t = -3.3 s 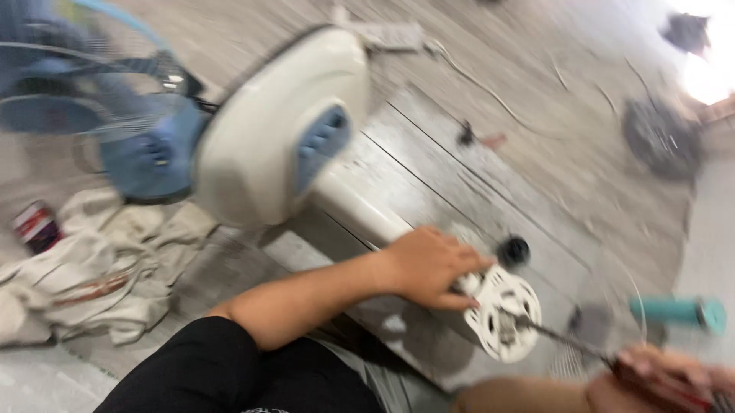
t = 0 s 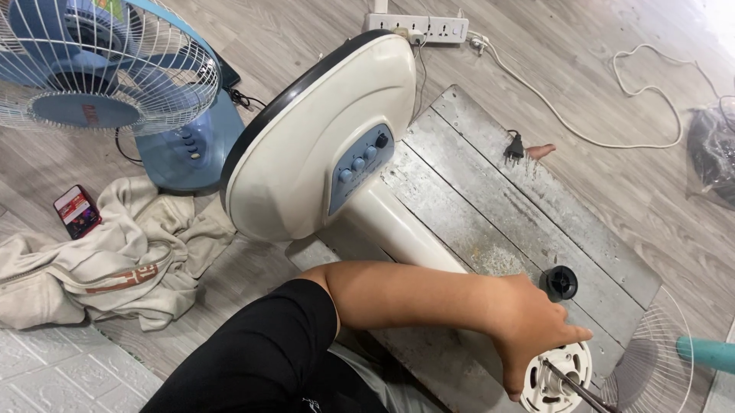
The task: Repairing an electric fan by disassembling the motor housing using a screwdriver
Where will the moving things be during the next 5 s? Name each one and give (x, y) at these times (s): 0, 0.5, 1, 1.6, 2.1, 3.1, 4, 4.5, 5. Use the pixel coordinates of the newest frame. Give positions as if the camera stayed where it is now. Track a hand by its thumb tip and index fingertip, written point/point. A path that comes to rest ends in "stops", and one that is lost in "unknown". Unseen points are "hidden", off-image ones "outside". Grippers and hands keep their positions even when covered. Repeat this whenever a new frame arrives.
left hand: (506, 399)/(588, 334) (504, 400)/(584, 337) (493, 390)/(572, 329) (487, 370)/(571, 315) (484, 369)/(571, 315) (514, 365)/(568, 334) (528, 350)/(537, 335) stops

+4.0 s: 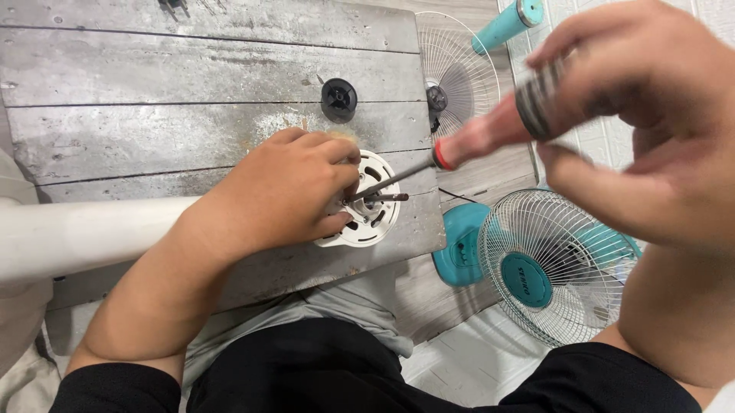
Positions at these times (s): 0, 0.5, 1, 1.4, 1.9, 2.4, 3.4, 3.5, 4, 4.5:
screwdriver with stars-and-stripes handle: (500, 127) (508, 154) (497, 178) (498, 186) (504, 178) (496, 207) (646, 253) (639, 252) (626, 263) (549, 178)
left hand: (342, 214)/(338, 192) (344, 212)/(338, 191) (342, 210)/(337, 189) (339, 209)/(341, 187) (337, 204)/(335, 189) (344, 204)/(335, 184) (338, 203)/(329, 184) (338, 199)/(329, 180) (338, 205)/(334, 184) (350, 226)/(329, 184)
right hand: (538, 162)/(577, 110) (530, 175)/(587, 75) (515, 227)/(552, 142) (541, 243)/(564, 191) (514, 219)/(559, 162) (533, 255)/(562, 239) (727, 278)/(708, 265) (726, 278)/(712, 253) (706, 284)/(707, 230) (660, 203)/(658, 130)

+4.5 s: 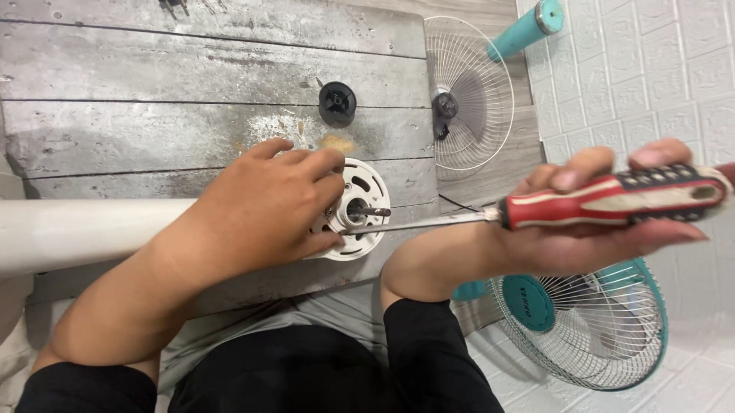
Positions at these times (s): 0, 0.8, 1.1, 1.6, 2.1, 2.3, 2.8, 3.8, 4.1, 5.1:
screwdriver with stars-and-stripes handle: (551, 208) (525, 188) (523, 208) (524, 193) (526, 190) (524, 197) (526, 207) (633, 278) (602, 239) hidden
small metal screw: hidden (330, 211) (330, 212) (334, 210) (335, 209) (336, 210) (336, 210) (348, 190) (351, 184) (362, 215)
left hand: (338, 237)/(318, 192) (337, 243)/(325, 188) (338, 244)/(325, 189) (338, 244)/(327, 191) (338, 242)/(325, 196) (339, 241)/(327, 195) (340, 240)/(328, 195) (348, 198)/(345, 173) (349, 181)/(339, 169) (368, 219)/(357, 213)
right hand: (677, 251)/(683, 165) (588, 195)/(654, 144) (574, 216)/(657, 188) (581, 197)/(703, 190) (606, 225)/(734, 173) (589, 247)/(717, 190) (562, 279)/(701, 216) (720, 297)/(701, 271) (724, 257)/outside (360, 234)/(372, 212)

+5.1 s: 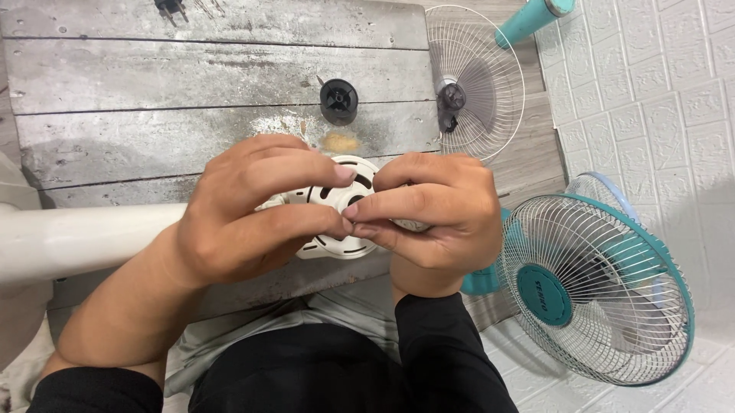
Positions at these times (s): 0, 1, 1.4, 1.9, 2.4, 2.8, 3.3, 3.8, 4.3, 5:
screwdriver with stars-and-stripes handle: hidden (394, 124) (395, 123) (396, 114) (396, 79) (539, 174) (546, 194) (537, 200) (538, 197) (531, 164)
small metal screw: (346, 218) (337, 106) (338, 108) (337, 101) hidden hidden hidden hidden hidden hidden
left hand: (352, 222)/(340, 217) (335, 272)/(345, 167) (311, 276)/(319, 171) (303, 280)/(315, 175) (308, 273)/(326, 165) (334, 275)/(345, 165) (335, 280)/(340, 177) (338, 279)/(343, 176) (337, 278)/(344, 175) (332, 280)/(347, 176)
right hand: (347, 236)/(355, 214) (347, 111)/(346, 102) (347, 111)/(350, 105) (347, 102)/(347, 96) (355, 75)/(359, 59) (693, 184)/(665, 166) (719, 197)/(692, 187) (712, 217)/(682, 196) (609, 238)/(649, 165) (634, 191)/(720, 145)

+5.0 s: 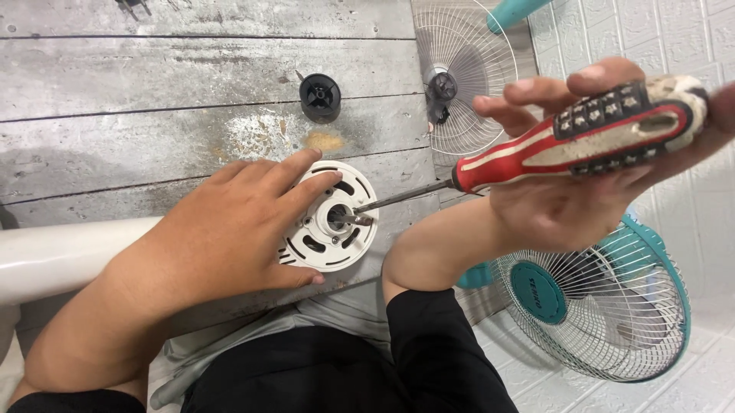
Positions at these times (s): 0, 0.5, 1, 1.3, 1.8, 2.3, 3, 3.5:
screwdriver with stars-and-stripes handle: (523, 156) (526, 160) (527, 162) (518, 154) (511, 117) (510, 129) (526, 152) (528, 162)
right hand: (630, 184)/(724, 134) (628, 196)/(720, 149) (625, 195)/(718, 144) (620, 200)/(711, 150) (609, 168)/(695, 107) (587, 160)/(669, 95) (610, 192)/(697, 132) (643, 192)/outside

